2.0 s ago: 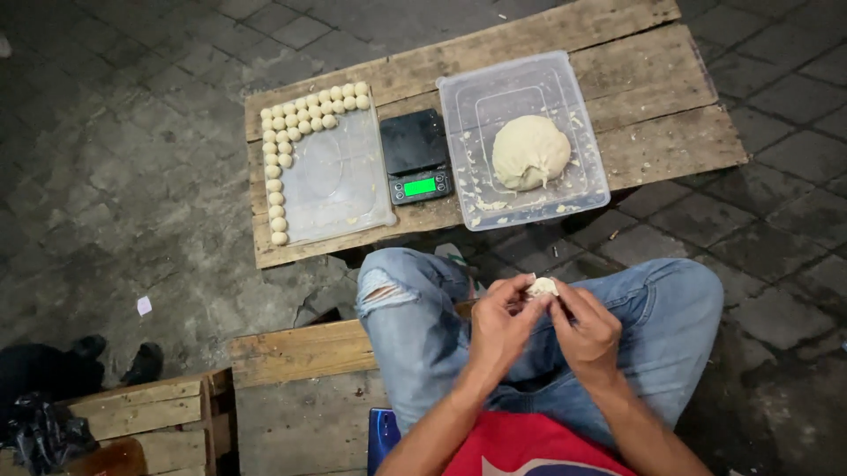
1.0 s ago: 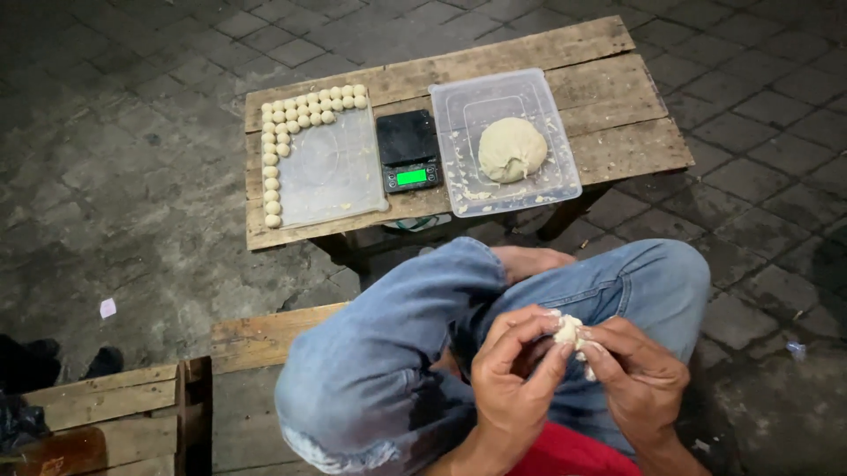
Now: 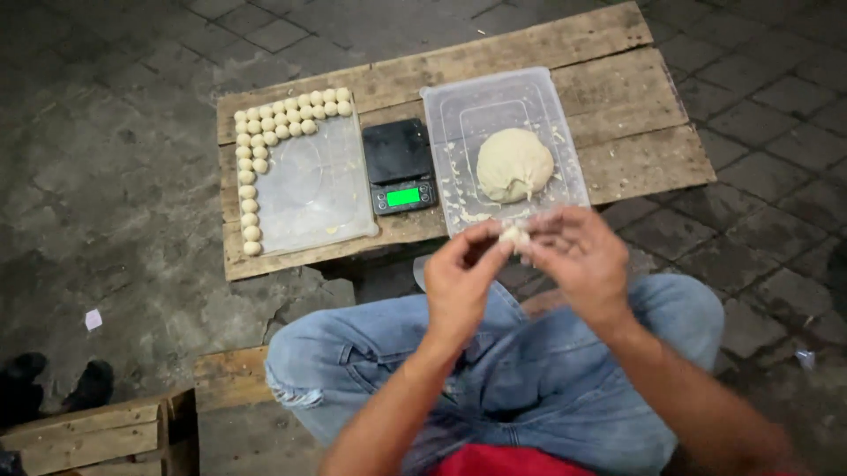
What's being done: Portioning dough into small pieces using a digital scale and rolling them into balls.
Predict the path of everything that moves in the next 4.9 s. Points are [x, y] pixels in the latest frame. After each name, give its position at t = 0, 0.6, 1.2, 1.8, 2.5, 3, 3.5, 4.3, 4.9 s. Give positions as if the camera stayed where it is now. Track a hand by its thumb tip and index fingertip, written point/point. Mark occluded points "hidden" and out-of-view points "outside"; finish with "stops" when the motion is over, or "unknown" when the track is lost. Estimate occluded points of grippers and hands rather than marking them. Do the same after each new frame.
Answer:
small dough ball: [515, 237] [469, 196] hidden hidden hidden hidden [410, 194] [320, 116] [323, 120]
left hand: [509, 244]/[499, 227] [450, 173]/[460, 166] [429, 182]/[476, 168] [416, 183]/[457, 153] [458, 208]/[470, 190] [456, 199]/[461, 181] [412, 187]/[406, 171] [322, 118]/[317, 105] [331, 122]/[318, 111]
right hand: [524, 247]/[543, 212] [475, 190]/[481, 179] [450, 221]/[438, 177] [433, 241]/[415, 188] [416, 237]/[398, 190] [427, 208]/[422, 161] [493, 202]/[495, 166] [489, 199]/[494, 173] [491, 197]/[500, 169]

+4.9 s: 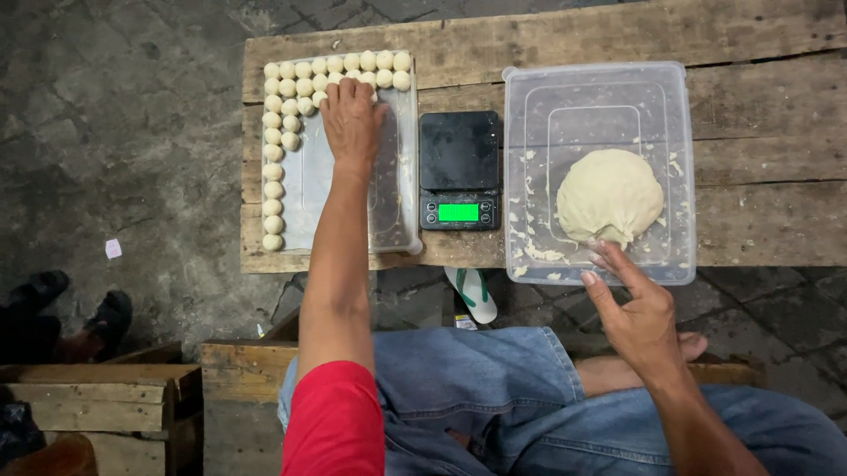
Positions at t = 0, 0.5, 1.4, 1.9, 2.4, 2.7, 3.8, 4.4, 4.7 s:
rough piece of dough: hidden hidden hidden hidden hidden [653, 250] [643, 293] [579, 314] [565, 317]
left hand: [382, 106]/[368, 92] [341, 107]/[345, 85] [341, 459]/[370, 465] [586, 274]/[601, 236] [622, 247]/[642, 228] [621, 241]/[645, 225] [627, 294]/[623, 260] [568, 318]/[565, 303] [560, 324]/[554, 299]
right hand: [588, 281]/[607, 241] [611, 285]/[623, 252] [714, 367]/[727, 348] [622, 265]/[643, 236] [635, 245]/[641, 236] [631, 253]/[647, 236] [656, 301]/[654, 280] [594, 315]/[597, 296] [566, 333]/[577, 308]

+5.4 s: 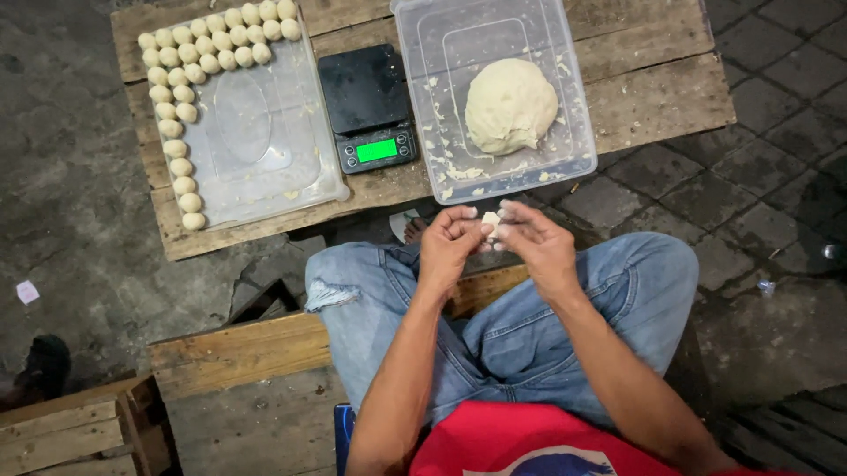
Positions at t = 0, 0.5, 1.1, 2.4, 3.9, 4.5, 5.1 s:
rough piece of dough: [491, 222] [489, 224] [378, 99] [366, 96] stops
tiny pinch of dough: hidden hidden hidden hidden [449, 104] [363, 94] [366, 89]
left hand: [487, 227]/[478, 215] [493, 231]/[485, 214] [388, 99]/[375, 96] [550, 129]/[549, 133] [453, 107]/[434, 104] [365, 101]/[371, 88] [365, 95]/[361, 84]
right hand: [500, 229]/[505, 211] [501, 232]/[507, 219] [533, 216]/[526, 199] [538, 197]/[538, 195] [534, 188]/[554, 164] [538, 184]/[554, 164] [541, 179]/[554, 162]

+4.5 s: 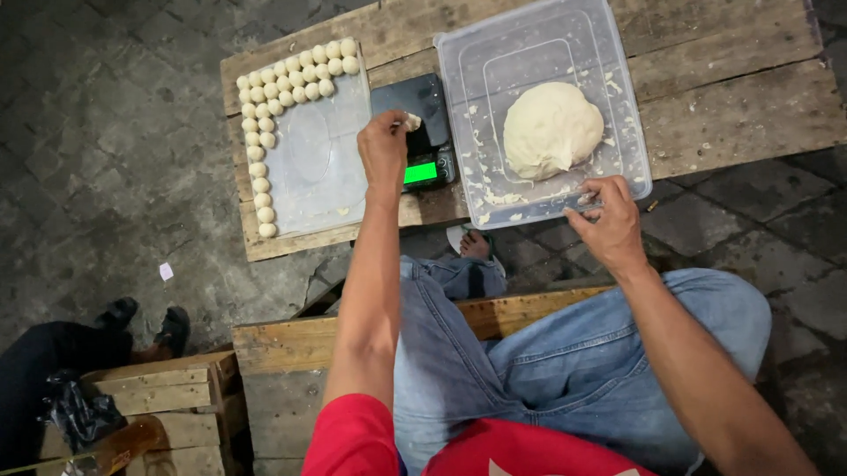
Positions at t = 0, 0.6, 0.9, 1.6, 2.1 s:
left hand: [403, 130]/[407, 119] [402, 125]/[399, 115] [407, 124]/[399, 121] [466, 234]/[471, 229] [483, 232]/[488, 223]
right hand: [569, 212]/[584, 193] [571, 208]/[583, 191] [571, 211]/[583, 192] [582, 203]/[587, 194] [545, 218]/[547, 208]

